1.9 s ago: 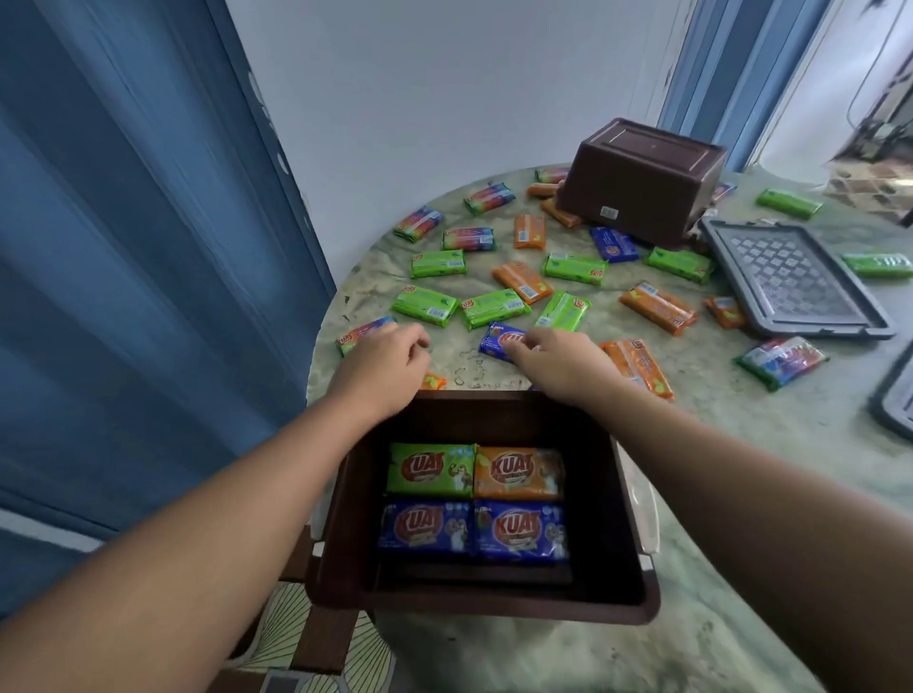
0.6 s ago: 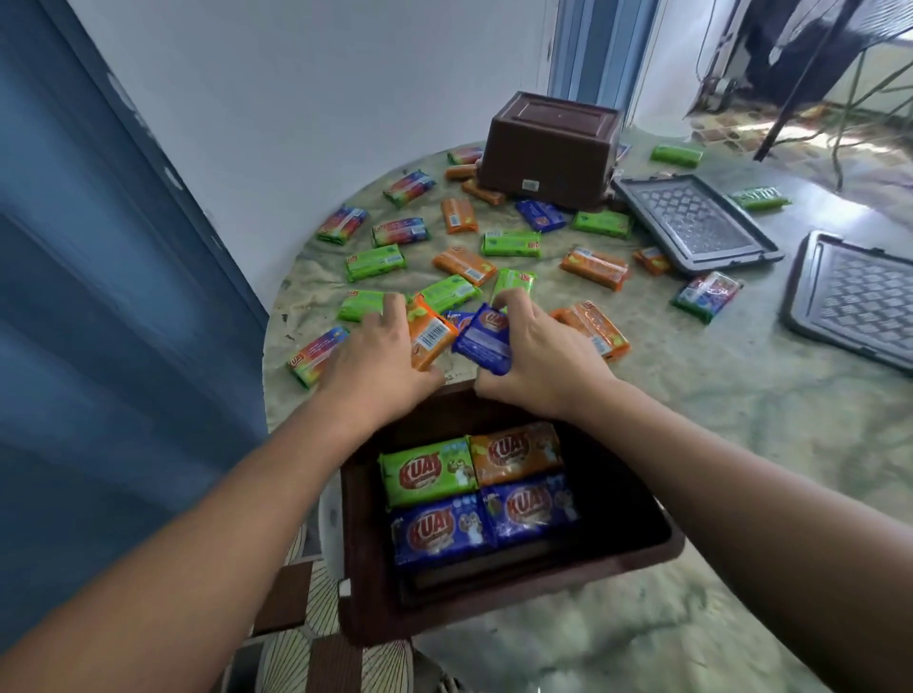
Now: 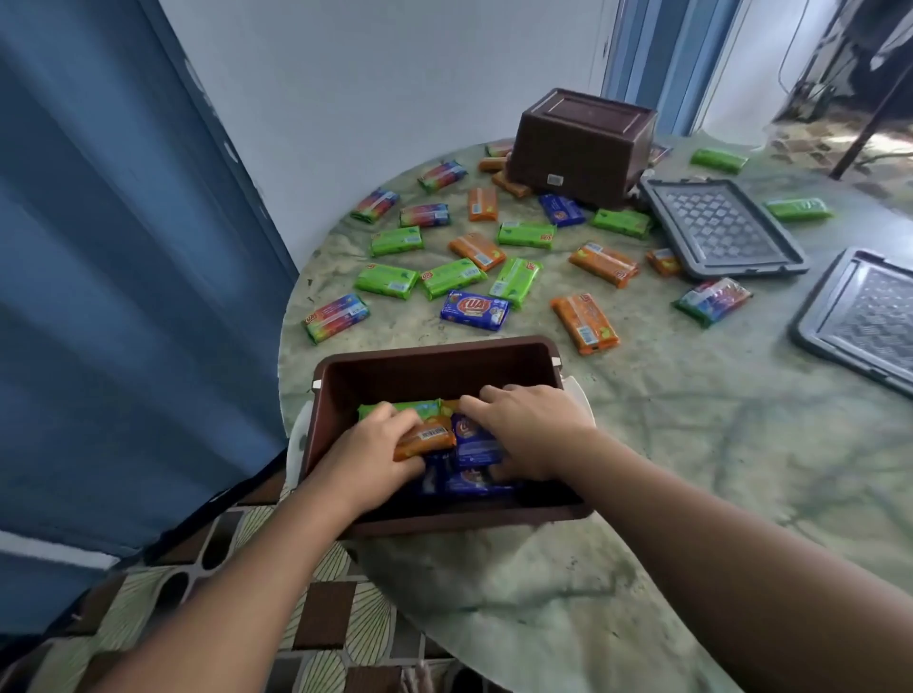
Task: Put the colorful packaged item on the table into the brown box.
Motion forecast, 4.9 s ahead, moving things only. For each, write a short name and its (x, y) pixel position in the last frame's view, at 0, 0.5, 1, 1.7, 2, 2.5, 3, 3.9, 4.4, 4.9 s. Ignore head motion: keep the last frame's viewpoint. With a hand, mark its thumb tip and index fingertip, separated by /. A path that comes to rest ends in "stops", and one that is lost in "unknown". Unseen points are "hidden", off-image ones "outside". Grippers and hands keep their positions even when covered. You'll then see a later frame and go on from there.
open brown plastic box: (445, 436) (445, 436) (445, 436) (445, 436) (445, 436) (445, 436) (445, 436) (420, 413) (394, 387) (392, 384)
orange Kuat soap bar: (421, 436) (425, 444) (416, 472) (419, 473) (419, 473) (419, 472) (416, 471) (364, 422) stops
blue Kuat soap bar: (479, 440) (482, 436) (481, 436) (482, 444) (488, 464) (483, 472) (476, 469) (441, 421) stops
left hand: (425, 465)/(425, 427) (418, 418)/(422, 405) (418, 485)/(423, 422) (417, 494)/(424, 428) (412, 488)/(422, 427) (415, 492)/(424, 429) (429, 483)/(418, 416) (359, 350)/(352, 329) (350, 329)/(343, 307) (352, 323)/(344, 308)
right hand: (481, 471)/(462, 402) (476, 471)/(472, 402) (467, 479)/(479, 415) (463, 426)/(467, 413) (466, 432)/(458, 426) (475, 501)/(457, 437) (443, 459)/(454, 415) (464, 339)/(455, 311) (446, 320)/(438, 297) (436, 322)/(441, 301)

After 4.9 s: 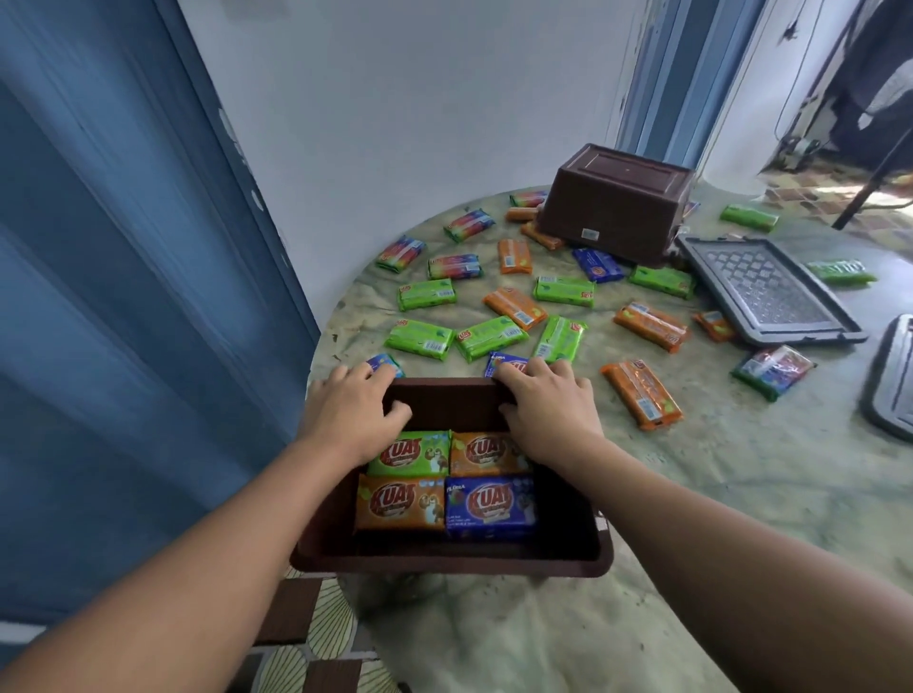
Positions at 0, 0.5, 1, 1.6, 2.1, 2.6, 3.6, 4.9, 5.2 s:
open brown plastic box: (454, 479) (457, 479) (457, 479) (457, 479) (457, 479) (457, 479) (457, 479) (434, 429) (424, 397)
blue Kuat soap bar: (506, 366) (513, 377) (516, 379) (478, 339) (486, 439) (489, 453) (486, 454) (457, 390) (457, 390)
rainbow Kuat soap bar: (379, 367) (377, 379) (389, 371) (415, 331) (424, 433) (431, 431) (420, 448) (395, 373) (395, 373)
left hand: (398, 399)/(387, 379) (392, 366)/(377, 348) (389, 388)/(378, 359) (429, 358)/(401, 307) (423, 467)/(431, 403) (419, 434)/(432, 411) (421, 460)/(432, 428) (394, 354)/(372, 344) (399, 330)/(379, 315)
right hand: (496, 400)/(498, 374) (490, 368)/(505, 360) (500, 382)/(512, 352) (444, 361)/(474, 308) (473, 470)/(467, 395) (482, 478)/(473, 411) (479, 477)/(472, 424) (476, 368)/(484, 351) (467, 344)/(477, 329)

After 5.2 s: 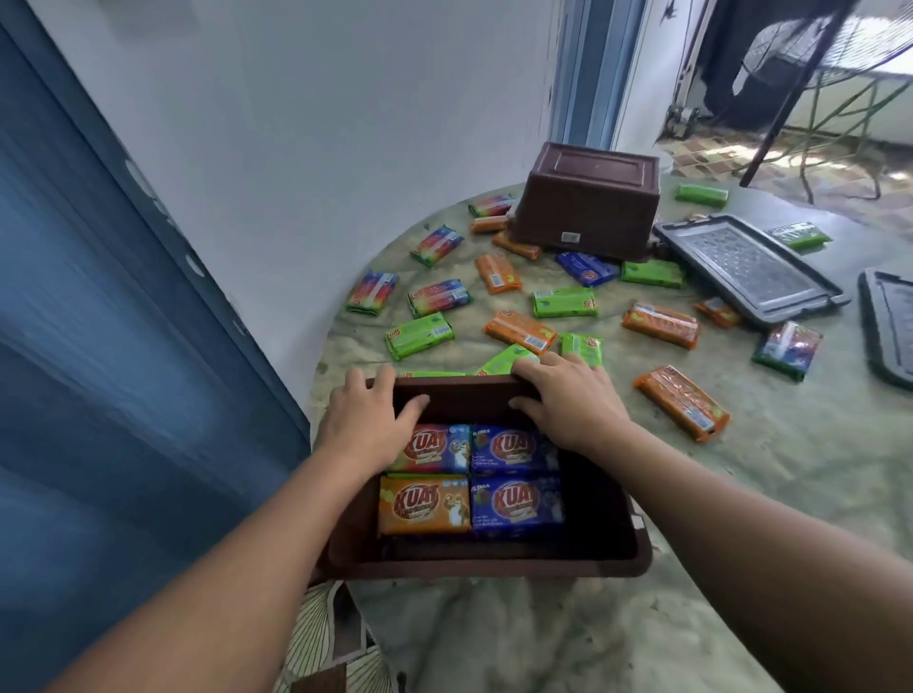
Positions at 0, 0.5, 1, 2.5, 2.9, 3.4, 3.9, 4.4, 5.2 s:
green Kuat soap bar: (432, 373) (432, 373) (432, 373) (435, 438) (437, 489) (449, 501) (453, 447) (431, 487) (439, 491)
green Kuat soap bar: (506, 361) (506, 361) (506, 361) (497, 423) (511, 486) (507, 493) stops
left hand: (422, 396)/(388, 380) (423, 395)/(384, 375) (427, 336)/(423, 338) (443, 475)/(425, 402) (450, 518)/(430, 450) (452, 542)/(468, 461) (461, 459)/(448, 441) (399, 464)/(413, 426) (412, 487)/(421, 432)
right hand: (509, 398)/(514, 377) (508, 402)/(517, 376) (493, 348)/(494, 352) (486, 463)/(499, 386) (510, 519)/(492, 440) (500, 522)/(486, 448) (499, 531)/(487, 452) stops

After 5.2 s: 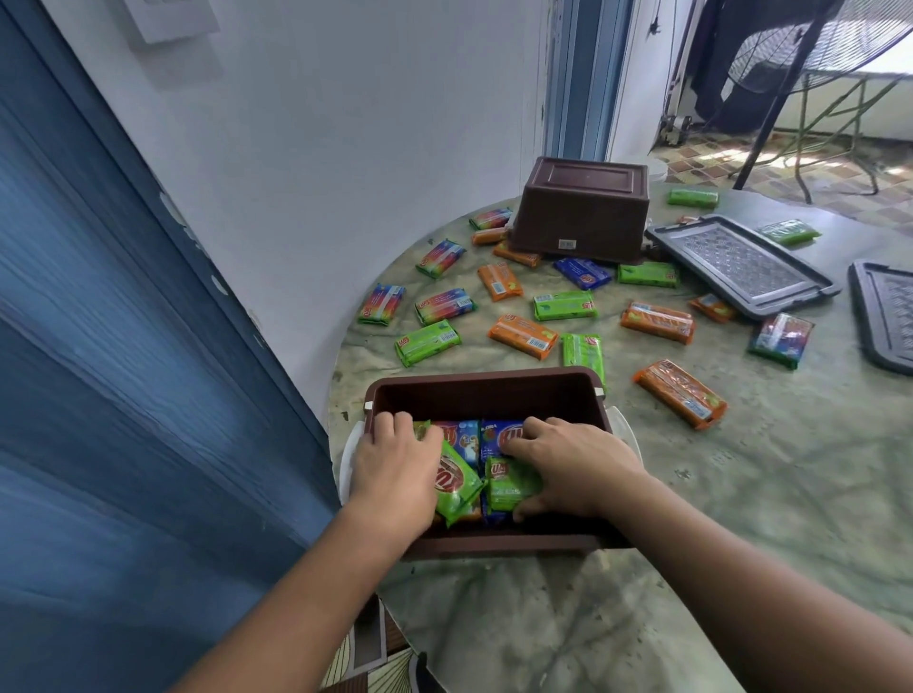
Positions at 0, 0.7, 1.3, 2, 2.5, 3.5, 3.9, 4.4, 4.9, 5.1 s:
open brown plastic box: (491, 462) (491, 462) (491, 462) (491, 462) (491, 462) (491, 462) (495, 464) (490, 465) (448, 419) (430, 403)
green Kuat soap bar: (451, 480) (461, 458) (452, 481) (453, 491) (453, 494) (453, 489) (409, 467) stops
green Kuat soap bar: (514, 483) (513, 483) (514, 481) (517, 485) (509, 463) (518, 487) (495, 463) stops
left hand: (425, 478)/(433, 427) (474, 447)/(442, 429) (401, 487)/(435, 455) (464, 512)/(462, 458) (459, 494)/(463, 463) (454, 511)/(466, 462) (453, 422)/(436, 385) (443, 390)/(430, 371) (407, 353)/(397, 336) (392, 341)/(384, 325)
right hand: (507, 517)/(495, 439) (509, 521)/(497, 442) (507, 519)/(494, 439) (533, 521)/(505, 446) (513, 451)/(490, 424) (526, 512)/(499, 457) (517, 407)/(521, 381) (508, 383)/(504, 364) (467, 348)/(463, 331) (448, 336)/(445, 321)

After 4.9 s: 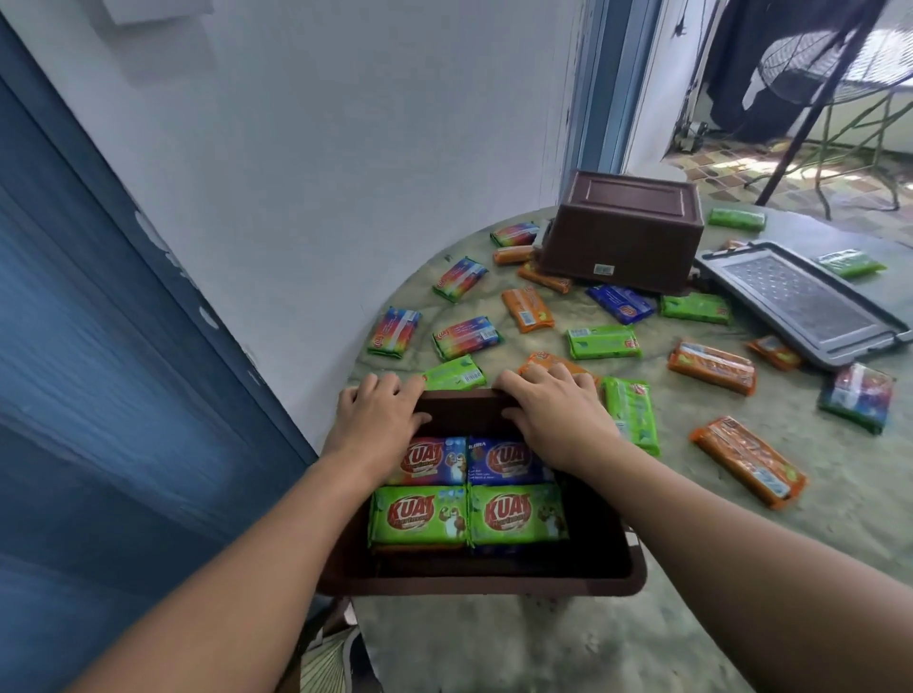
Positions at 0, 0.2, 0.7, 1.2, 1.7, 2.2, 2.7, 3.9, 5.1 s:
open brown plastic box: (482, 494) (459, 473) stops
rainbow Kuat soap bar: (394, 332) (394, 332) (394, 332) (405, 320) (411, 320) (411, 307) (423, 423) (425, 434) (420, 440)
green Kuat soap bar: (451, 376) (451, 376) (451, 376) (443, 383) (444, 368) (463, 332) (483, 422) (485, 439) (482, 437)
left hand: (431, 408)/(418, 385) (413, 391)/(402, 370) (407, 327)/(393, 338) (411, 329)/(387, 307) (409, 346)/(387, 314) (427, 327)/(386, 291) (416, 456)/(412, 391) (411, 407)/(423, 388) (419, 451)/(423, 427)
right hand: (504, 405)/(499, 384) (480, 389)/(476, 370) (450, 347)/(459, 354) (460, 381)/(430, 362) (438, 385)/(444, 343) (442, 359)/(464, 303) (471, 457)/(478, 387) (468, 459)/(465, 402) (469, 413)/(460, 394)

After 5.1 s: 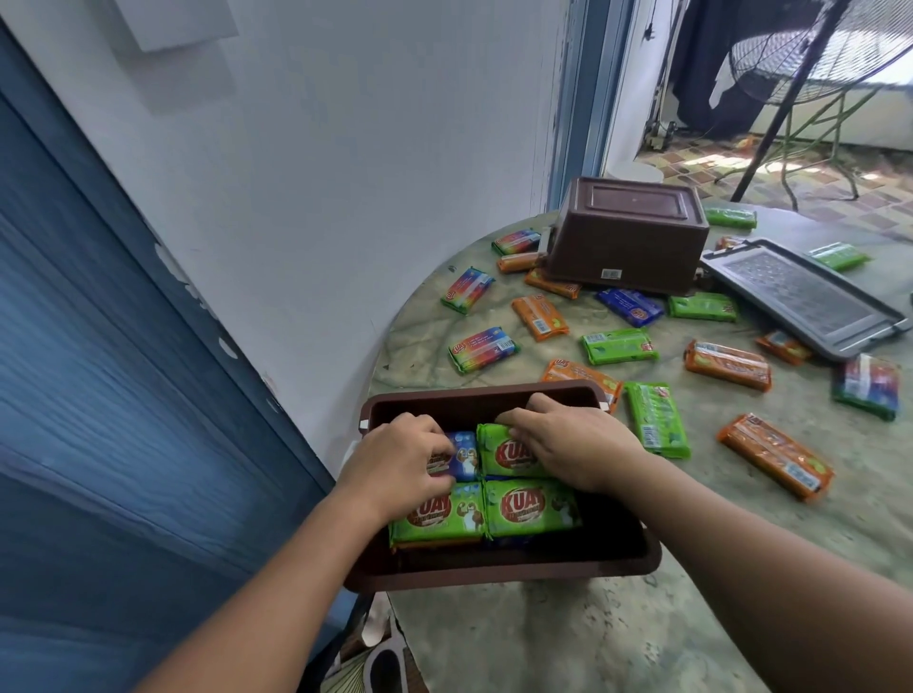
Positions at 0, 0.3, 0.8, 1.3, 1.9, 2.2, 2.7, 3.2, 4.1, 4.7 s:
open brown plastic box: (499, 487) (499, 487) (501, 486) (485, 465) (486, 450) (482, 446) (485, 464) stops
rainbow Kuat soap bar: (448, 457) (448, 457) (437, 422) stops
rainbow Kuat soap bar: (468, 289) (468, 289) (468, 289) (468, 289) (468, 289) (468, 289) (468, 289) (471, 283) (467, 278) (436, 335)
rainbow Kuat soap bar: (482, 350) (482, 350) (482, 350) (482, 350) (482, 350) (482, 350) (482, 350) (476, 357) (484, 324) (485, 362)
left hand: (459, 472)/(459, 446) (459, 471)/(460, 447) (430, 418)/(391, 389) (441, 388)/(406, 364) (443, 366)/(415, 341) (430, 348)/(415, 330) (444, 294)/(439, 309) (473, 283)/(459, 291) (478, 282)/(446, 258) (445, 355)/(426, 303)
right hand: (508, 430)/(494, 410) (509, 472)/(494, 422) (529, 413)/(535, 373) (523, 389)/(536, 374) (517, 377)/(536, 364) (508, 358)/(532, 368) (481, 346)/(476, 322) (486, 359)/(471, 332) (474, 335)/(493, 315) (469, 384)/(493, 345)

